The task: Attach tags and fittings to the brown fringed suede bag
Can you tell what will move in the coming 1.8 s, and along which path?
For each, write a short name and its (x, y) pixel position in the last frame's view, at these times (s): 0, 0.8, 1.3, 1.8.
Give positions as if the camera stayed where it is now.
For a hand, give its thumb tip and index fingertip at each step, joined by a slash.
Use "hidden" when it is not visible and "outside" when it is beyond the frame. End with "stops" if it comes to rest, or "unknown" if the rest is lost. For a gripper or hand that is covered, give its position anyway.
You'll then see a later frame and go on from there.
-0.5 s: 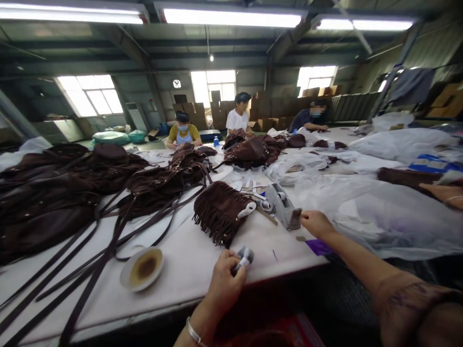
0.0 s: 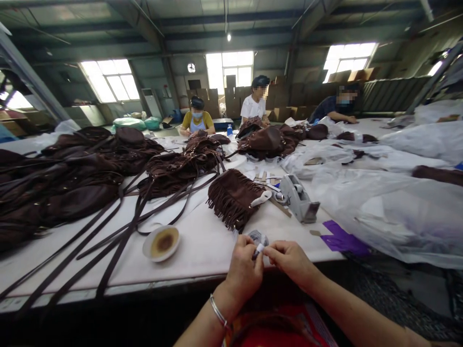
paper-wrapped coiled strap bundle: (258, 244) (255, 243) (255, 240) (243, 236)
right hand: (262, 248)/(270, 262) (259, 253)/(268, 262) (259, 248)/(263, 256) (244, 240)/(244, 246)

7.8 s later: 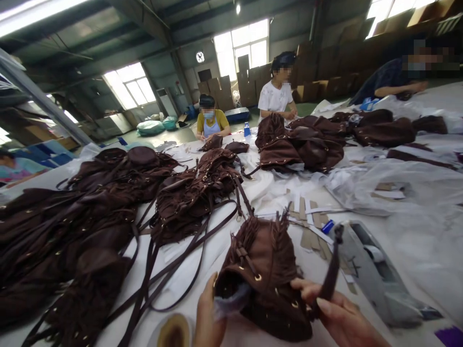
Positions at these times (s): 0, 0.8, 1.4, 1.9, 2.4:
brown fringed suede bag: (263, 275) (267, 289) (271, 290) stops
brown bag strap with buckle: (329, 278) outside outside outside outside
right hand: (319, 299)/(305, 295) outside outside outside outside

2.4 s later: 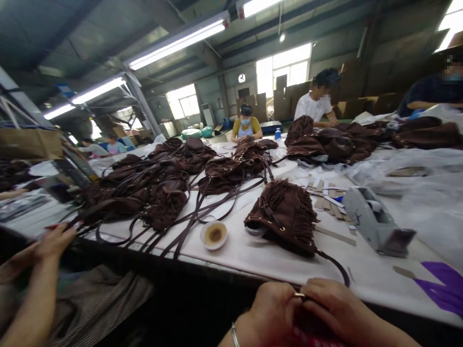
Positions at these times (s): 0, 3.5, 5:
brown bag strap with buckle: (313, 299) (323, 258) (297, 269)
left hand: (300, 301)/(304, 316) (287, 251)/(278, 251) (283, 272)/(285, 279)
right hand: (302, 305)/(302, 311) (315, 263)/(313, 265) (288, 270)/(294, 279)

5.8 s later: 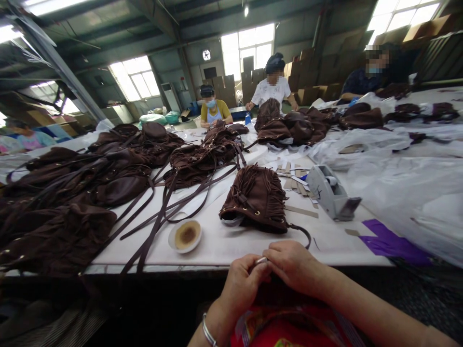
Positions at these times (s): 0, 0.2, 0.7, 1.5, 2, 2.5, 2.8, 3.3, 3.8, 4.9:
brown bag strap with buckle: (273, 258) (273, 259) (279, 261) (281, 270) (282, 269) (286, 267) (285, 264) (281, 254) (279, 257) (268, 255)
white tissue wrapping sheet: (260, 264) (261, 272) (271, 270) (275, 275) (272, 273) (279, 269) (280, 266) (231, 268) (276, 248) (266, 248)
left hand: (269, 263)/(271, 272) (264, 259)/(267, 274) (275, 265)/(279, 278) (273, 261)/(271, 285) (279, 283)/(279, 286) (287, 276)/(288, 285) (286, 274)/(290, 279) (264, 258)/(275, 241) (265, 257)/(273, 239) (268, 261)/(266, 251)
right hand: (267, 263)/(271, 268) (275, 263)/(269, 256) (278, 268)/(279, 271) (287, 268)/(295, 274) (290, 266)/(296, 271) (289, 267)/(295, 271) (287, 265)/(292, 270) (289, 250)/(292, 255) (292, 257)/(298, 262) (266, 257)/(275, 254)

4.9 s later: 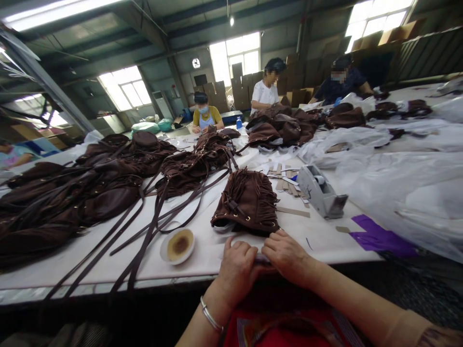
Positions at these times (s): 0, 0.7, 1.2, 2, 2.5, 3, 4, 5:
brown bag strap with buckle: (261, 260) (274, 262) (276, 257) (232, 259) (224, 261) (223, 261) (225, 281) (247, 263)
white tissue wrapping sheet: (259, 254) (271, 252) (230, 259) (229, 258) (221, 260) (225, 259) (270, 261) (248, 262)
left hand: (261, 267)/(259, 257) (263, 263)/(265, 261) (275, 255)/(275, 256) (271, 241)/(270, 247) (270, 256)/(262, 244) (267, 257)/(261, 248) (266, 257)/(267, 256) (232, 266)/(233, 264)
right hand: (260, 262)/(268, 259) (290, 254)/(293, 259) (285, 250)/(284, 253) (284, 245)/(276, 241) (274, 245)/(273, 243) (275, 236)/(276, 240) (275, 252)/(262, 248) (268, 260)/(257, 253)

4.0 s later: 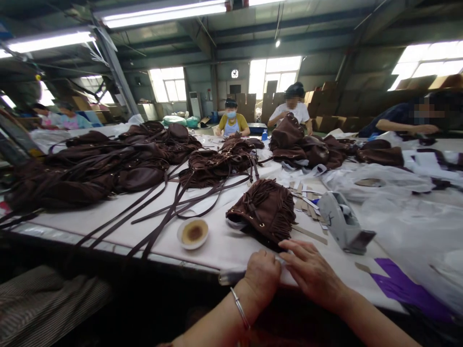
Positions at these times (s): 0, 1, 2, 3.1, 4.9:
brown bag strap with buckle: (233, 278) (258, 267) (247, 259) (260, 267) (258, 265)
white tissue wrapping sheet: (282, 273) (259, 267) (253, 259) (265, 268) (258, 263)
left hand: (277, 267)/(279, 267) (242, 266)/(244, 264) (243, 258)/(242, 258) (256, 270)/(255, 273) (254, 279)/(260, 265)
right hand: (290, 264)/(277, 257) (281, 270)/(270, 260) (262, 262)/(254, 260) (272, 256)/(263, 261) (269, 267)/(268, 271)

